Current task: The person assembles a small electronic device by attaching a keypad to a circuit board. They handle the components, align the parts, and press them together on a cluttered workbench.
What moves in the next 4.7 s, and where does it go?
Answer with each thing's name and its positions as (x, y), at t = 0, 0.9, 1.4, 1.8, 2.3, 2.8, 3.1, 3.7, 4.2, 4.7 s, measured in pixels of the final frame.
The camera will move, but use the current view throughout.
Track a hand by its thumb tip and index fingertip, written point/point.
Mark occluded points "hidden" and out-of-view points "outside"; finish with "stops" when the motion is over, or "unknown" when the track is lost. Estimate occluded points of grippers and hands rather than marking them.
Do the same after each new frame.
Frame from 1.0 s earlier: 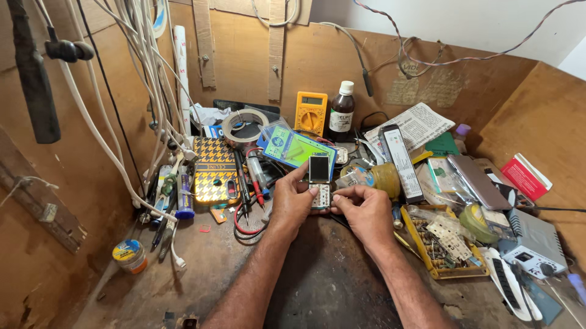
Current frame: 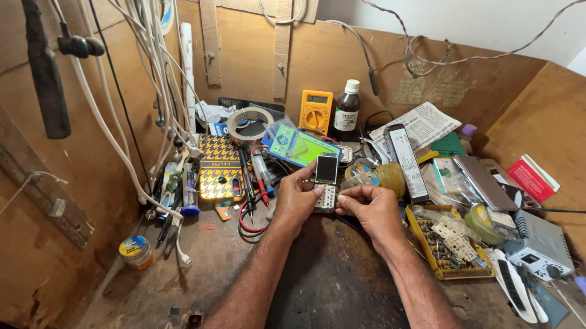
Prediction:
phone circuit board with screen and keypad: (325, 184) (326, 184) (319, 180) (317, 181) (318, 181) (318, 180) (319, 181) (316, 173) (327, 177) (314, 170)
small thin metal tool: hidden hidden (339, 195) (338, 195) (339, 195) (339, 195) (343, 196) (331, 223) stops
left hand: (324, 189)/(318, 158) (323, 189)/(322, 164) (318, 188)/(319, 171) (323, 189)/(319, 173) (324, 190)/(319, 173) (324, 191)/(319, 173) (325, 190)/(320, 173) (315, 180)/(310, 160) (328, 182)/(320, 161) (324, 172)/(323, 168)
right hand: (341, 198)/(342, 196) (340, 198)/(339, 195) (347, 198)/(346, 197) (347, 199)/(346, 199) (347, 198)/(346, 199) (347, 199)/(346, 199) (348, 198)/(348, 196) (329, 215)/(333, 210) (336, 196)/(341, 196) (351, 193)/(355, 192)

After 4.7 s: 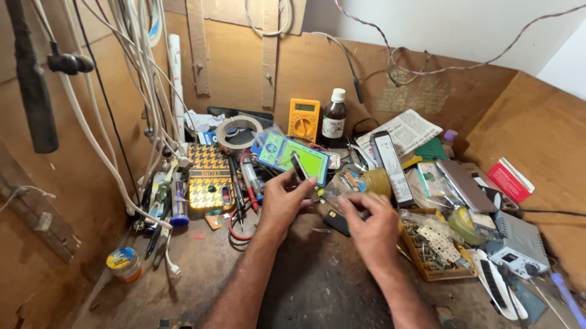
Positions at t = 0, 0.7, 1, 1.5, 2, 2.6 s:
phone circuit board with screen and keypad: (305, 177) (309, 173) (311, 173) (312, 178) (320, 186) (321, 188)
black phone battery: (337, 222) (345, 202) (346, 179) (336, 172) (331, 181) (327, 186)
left hand: (315, 179)/(314, 175) (304, 172)/(313, 168) (305, 174)/(315, 169) (303, 174)/(315, 176) (312, 181)/(326, 185) (314, 183)/(329, 187)
right hand: (341, 200)/(346, 198) (340, 214)/(343, 203) (360, 172)/(355, 170) (348, 172)/(345, 169) (340, 176)/(336, 170) (334, 181)/(332, 174)

